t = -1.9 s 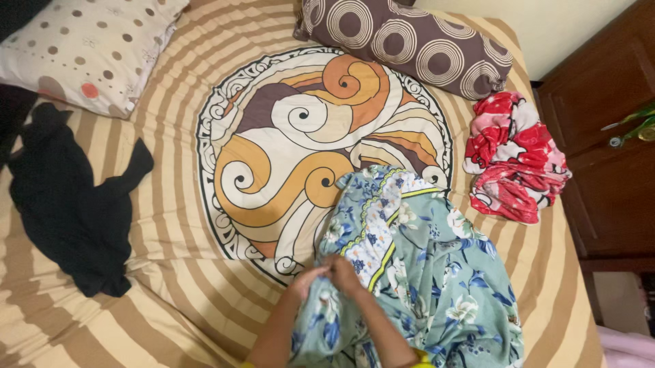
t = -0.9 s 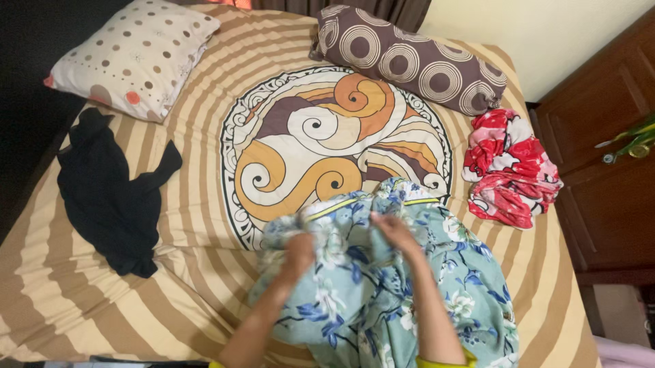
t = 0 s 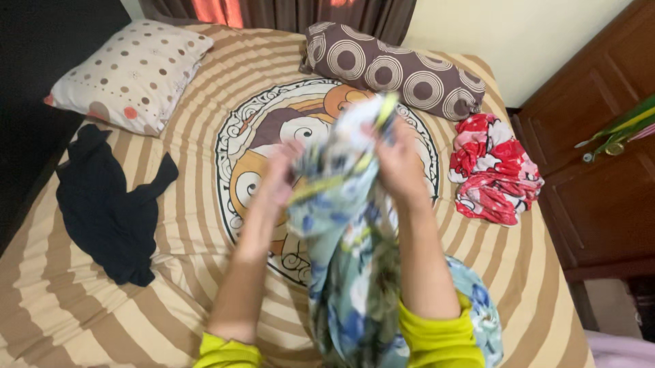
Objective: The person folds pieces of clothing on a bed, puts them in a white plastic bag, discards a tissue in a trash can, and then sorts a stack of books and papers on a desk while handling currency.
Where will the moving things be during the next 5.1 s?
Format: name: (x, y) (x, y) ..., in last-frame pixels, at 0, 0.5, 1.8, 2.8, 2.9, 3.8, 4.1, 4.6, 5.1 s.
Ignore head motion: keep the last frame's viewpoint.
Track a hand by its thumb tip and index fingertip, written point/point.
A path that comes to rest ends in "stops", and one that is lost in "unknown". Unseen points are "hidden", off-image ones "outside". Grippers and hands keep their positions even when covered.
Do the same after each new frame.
teal floral cloth: (353, 230) (320, 223) (346, 269) (338, 258) (338, 260) (396, 230) (396, 225) (391, 262) (360, 241)
left hand: (297, 147)/(300, 144) (262, 129)/(239, 113) (290, 220)/(288, 214) (290, 181)/(296, 153) (297, 174)/(298, 152) (277, 266)/(274, 266) (158, 223)/(160, 226) (181, 264)/(178, 273) (236, 199)/(234, 197)
right hand: (361, 129)/(363, 114) (360, 186)/(363, 161) (334, 228)/(311, 229) (330, 202)/(310, 198) (312, 196)/(294, 190) (600, 134)/(572, 127) (625, 150)/(607, 145) (587, 202)/(596, 199) (467, 180)/(476, 157)

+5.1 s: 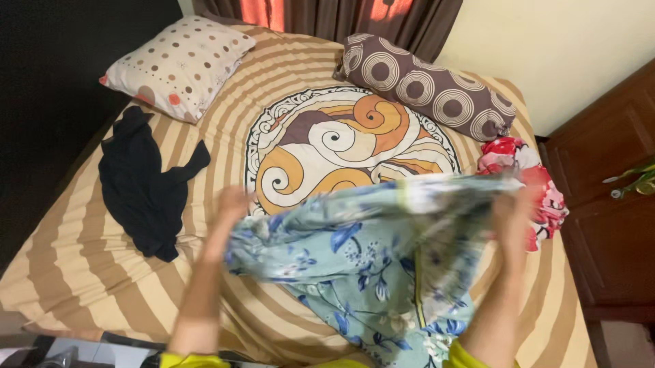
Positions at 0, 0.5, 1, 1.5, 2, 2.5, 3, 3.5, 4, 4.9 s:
teal floral cloth: (379, 250) (358, 278) (342, 271) (340, 271) (331, 261) (318, 252) (307, 176) (317, 218) (333, 255) (336, 181)
left hand: (259, 197)/(256, 195) (356, 213)/(358, 197) (244, 199)/(249, 187) (207, 184)/(208, 172) (199, 160)/(206, 162) (174, 158)/(186, 153) (60, 111)/(59, 85) (201, 96)/(192, 77) (270, 274)/(263, 271) (125, 117)/(135, 101)
right hand: (494, 200)/(506, 178) (364, 207)/(372, 185) (374, 249)/(376, 231) (378, 248)/(379, 237) (373, 240)/(367, 234) (372, 240)/(377, 228) (536, 140)/(548, 139) (403, 218)/(397, 215) (392, 216)/(382, 218) (607, 153)/(600, 153)

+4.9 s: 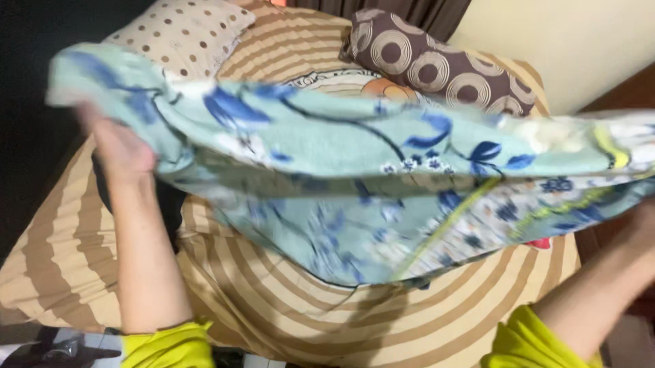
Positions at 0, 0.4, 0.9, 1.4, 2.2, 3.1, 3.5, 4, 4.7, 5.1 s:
teal floral cloth: (348, 174) (347, 175) (386, 189) (411, 107) (395, 272) (398, 264) (402, 279) (413, 267) (352, 176) (326, 101)
left hand: (124, 97)/(135, 80) (142, 44)/(146, 36) (70, 65)/(108, 56) outside (308, 332)/(305, 317) (335, 356)/(331, 345) (327, 358)/(323, 352) (332, 340)/(338, 333) (131, 162)/(131, 158) (44, 28)/(42, 11)
right hand: (634, 154)/(625, 154) outside/(647, 162) (533, 222)/(530, 225) outside (583, 247)/(604, 253) (287, 239)/(276, 232) (371, 226)/(371, 217) (319, 231)/(311, 216) (511, 35)/(535, 18) (559, 13)/outside

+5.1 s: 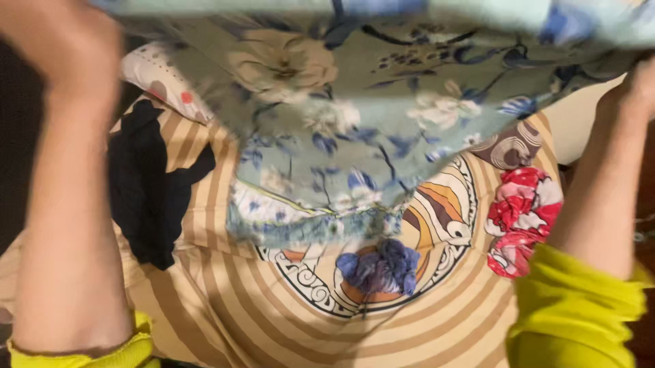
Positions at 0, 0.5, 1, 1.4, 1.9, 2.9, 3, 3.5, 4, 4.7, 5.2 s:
teal floral cloth: (353, 112) (347, 271) (340, 304) (329, 293) (327, 294) (285, 298) (285, 297) (285, 266) (286, 244) (292, 251) (293, 238)
left hand: (82, 10)/outside (130, 170)/(115, 145) (183, 290)/(193, 270) (245, 252)/(224, 244) (247, 302)/(227, 296) (220, 341)/(228, 342) (235, 340)/(233, 345) (241, 274)/(246, 272) (235, 291)/(238, 291) (224, 241)/(232, 240) (248, 245)/(237, 246)
right hand: (603, 48)/(630, 33) (624, 174)/(641, 164) (518, 295)/(521, 291) (441, 264)/(472, 268) (435, 323)/(425, 324) outside/(272, 355) (292, 356)/(294, 338) (332, 270)/(329, 265) (336, 300)/(335, 296) (352, 238)/(344, 240) (349, 246)/(368, 250)

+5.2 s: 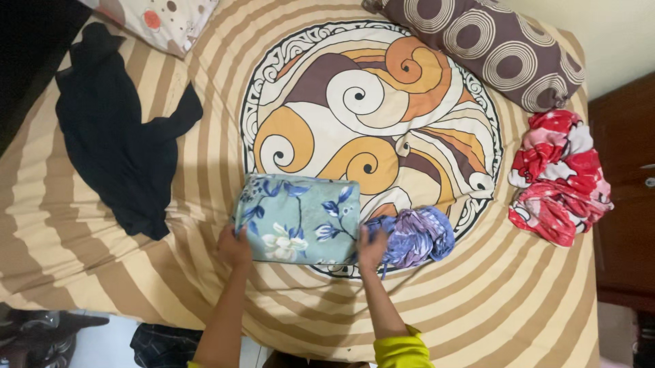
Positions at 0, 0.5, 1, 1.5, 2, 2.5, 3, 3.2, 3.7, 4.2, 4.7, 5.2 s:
teal floral cloth: (299, 219) outside stops
blue and purple tie-dye shirt: (414, 237) (410, 237) (472, 319) outside outside outside outside outside outside outside outside outside
left hand: (247, 225)/(235, 226) (310, 255)/(302, 246) (393, 287)/(391, 266) (489, 327)/(495, 330) outside outside outside outside outside outside outside outside
right hand: (361, 224)/(380, 225) (420, 234)/(416, 234) outside/(556, 334) outside outside outside outside outside outside outside outside outside

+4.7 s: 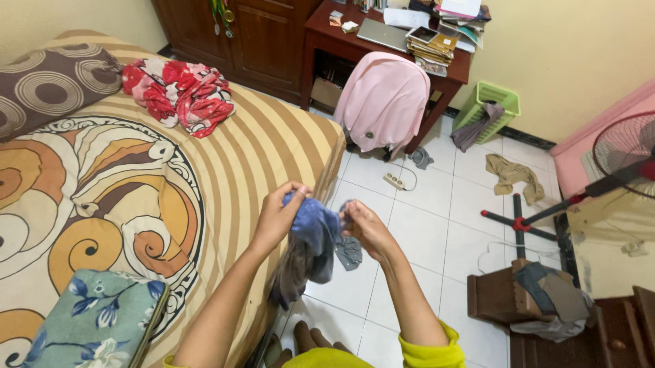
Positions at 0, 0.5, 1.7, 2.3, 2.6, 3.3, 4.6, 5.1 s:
blue and purple tie-dye shirt: (309, 243) (334, 263) (374, 230) (329, 251) (331, 248) (327, 229) (224, 219) (232, 219)
left hand: (306, 189)/(311, 193) (347, 257)/(345, 253) (315, 245)/(306, 220) (362, 227)/(368, 205) (350, 218)/(337, 178) (173, 248)/(181, 231) (204, 253)/(210, 259) (198, 254)/(209, 255)
right hand: (350, 206)/(344, 212) (339, 215)/(340, 205) (451, 178)/(454, 170) (374, 226)/(362, 227) (351, 239)/(335, 241) (490, 135)/(481, 160) (259, 192)/(262, 186) (269, 181)/(276, 188)

